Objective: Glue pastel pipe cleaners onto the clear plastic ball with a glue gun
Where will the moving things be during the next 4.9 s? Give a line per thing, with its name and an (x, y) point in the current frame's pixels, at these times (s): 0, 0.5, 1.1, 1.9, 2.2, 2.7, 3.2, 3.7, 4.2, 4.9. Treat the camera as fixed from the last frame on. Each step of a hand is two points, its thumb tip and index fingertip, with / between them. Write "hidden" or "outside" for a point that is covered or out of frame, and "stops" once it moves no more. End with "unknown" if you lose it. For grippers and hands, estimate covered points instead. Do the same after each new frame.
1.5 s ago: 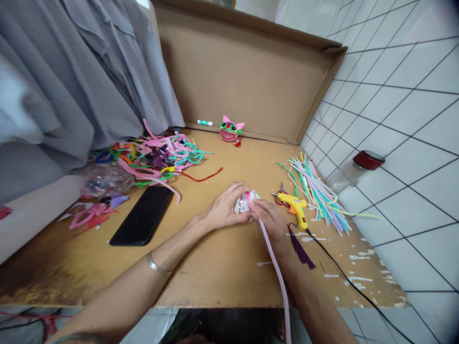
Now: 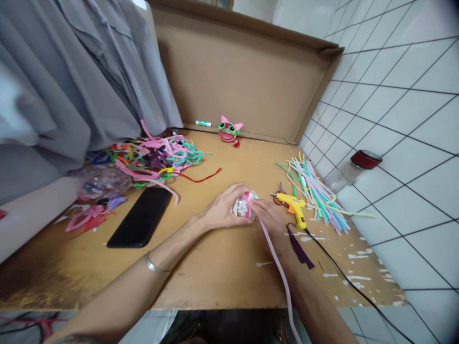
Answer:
long pastel pink pipe cleaner: (279, 266) (279, 266) (280, 267) (272, 267) (270, 267) (268, 268) (269, 268) (268, 267) (260, 266) (247, 267)
yellow hot glue gun: (293, 204) (293, 204) (293, 204) (293, 204) (293, 204) (293, 204) (290, 201) (293, 193) (279, 190) (276, 190)
right hand: (255, 215)/(245, 205) (255, 214)/(246, 205) (255, 213)/(246, 204) (255, 213)/(248, 202) (257, 210)/(250, 199) (285, 196)/(283, 191) (283, 205)/(300, 209) (291, 197)/(300, 198) (280, 199)/(289, 193) (278, 198)/(287, 193)

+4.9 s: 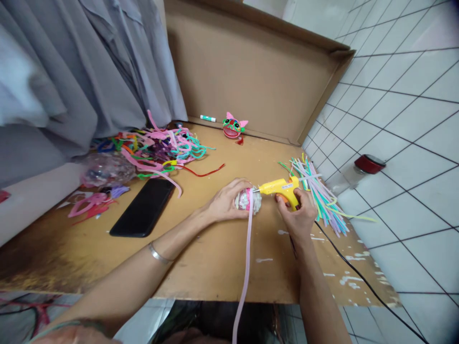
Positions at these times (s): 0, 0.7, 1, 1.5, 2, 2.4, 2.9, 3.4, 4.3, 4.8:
long pastel pink pipe cleaner: (247, 263) (253, 259) (257, 260) (261, 260) (261, 260) (254, 260) (253, 261) (255, 262) (307, 243) (293, 248)
yellow hot glue gun: (283, 188) (284, 187) (285, 187) (284, 187) (285, 187) (285, 188) (293, 187) (292, 199) (297, 203) (297, 203)
right hand: (281, 197)/(290, 193) (282, 196)/(290, 193) (282, 196)/(290, 194) (282, 197)/(290, 193) (284, 198)/(291, 194) (283, 198)/(290, 194) (290, 194)/(292, 194) (290, 201)/(300, 201) (263, 206)/(256, 199) (259, 208)/(252, 202)

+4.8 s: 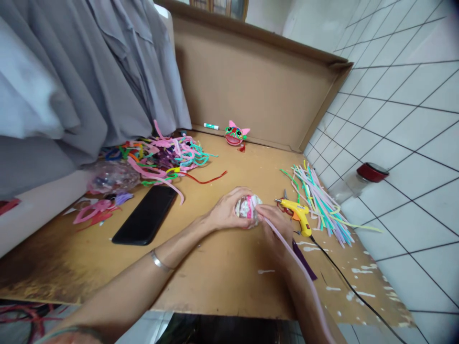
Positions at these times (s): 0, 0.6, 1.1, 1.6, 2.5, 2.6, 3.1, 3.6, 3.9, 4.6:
long pastel pink pipe cleaner: (296, 259) (293, 263) (291, 267) (292, 269) (288, 271) (289, 271) (297, 272) (299, 273) (301, 274) (257, 271)

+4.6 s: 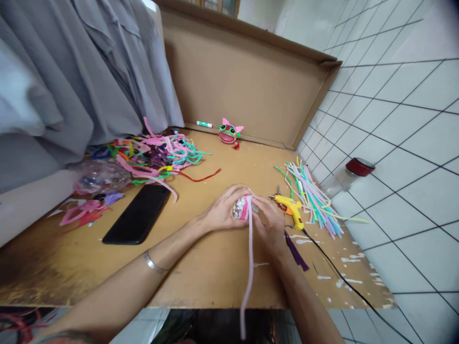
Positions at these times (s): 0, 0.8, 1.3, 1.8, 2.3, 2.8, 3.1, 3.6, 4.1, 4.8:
clear plastic ball with pink band: (244, 209) (244, 211) (243, 202) (239, 199) (241, 204) (244, 208) stops
long pastel pink pipe cleaner: (251, 265) (305, 253) (256, 264) (238, 253) (219, 257) (207, 262) (222, 264) (225, 264) (225, 264) (211, 263)
yellow hot glue gun: (291, 206) (291, 206) (291, 206) (290, 203) (286, 190) (279, 192) stops
left hand: (248, 221)/(252, 195) (249, 223)/(254, 198) (247, 216)/(247, 190) (245, 208)/(239, 187) (246, 213)/(243, 190) (247, 218)/(245, 193) stops
right hand: (254, 211)/(248, 201) (255, 213)/(249, 206) (262, 206)/(261, 195) (284, 207)/(297, 210) (282, 198)/(293, 192) (278, 200)/(284, 194) stops

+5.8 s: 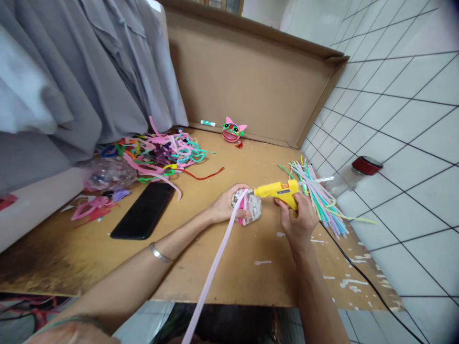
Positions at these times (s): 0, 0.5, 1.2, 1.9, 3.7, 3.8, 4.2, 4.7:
long pastel pink pipe cleaner: (216, 262) (216, 262) (217, 262) (227, 262) (226, 263) (229, 264) (250, 259) (307, 213)
yellow hot glue gun: (282, 191) (281, 192) (280, 189) (276, 191) (293, 196) (292, 198) (287, 206) (287, 206)
right hand: (281, 201)/(287, 195) (282, 201)/(288, 194) (277, 198)/(285, 192) (274, 200)/(280, 195) (289, 198)/(294, 201) unknown

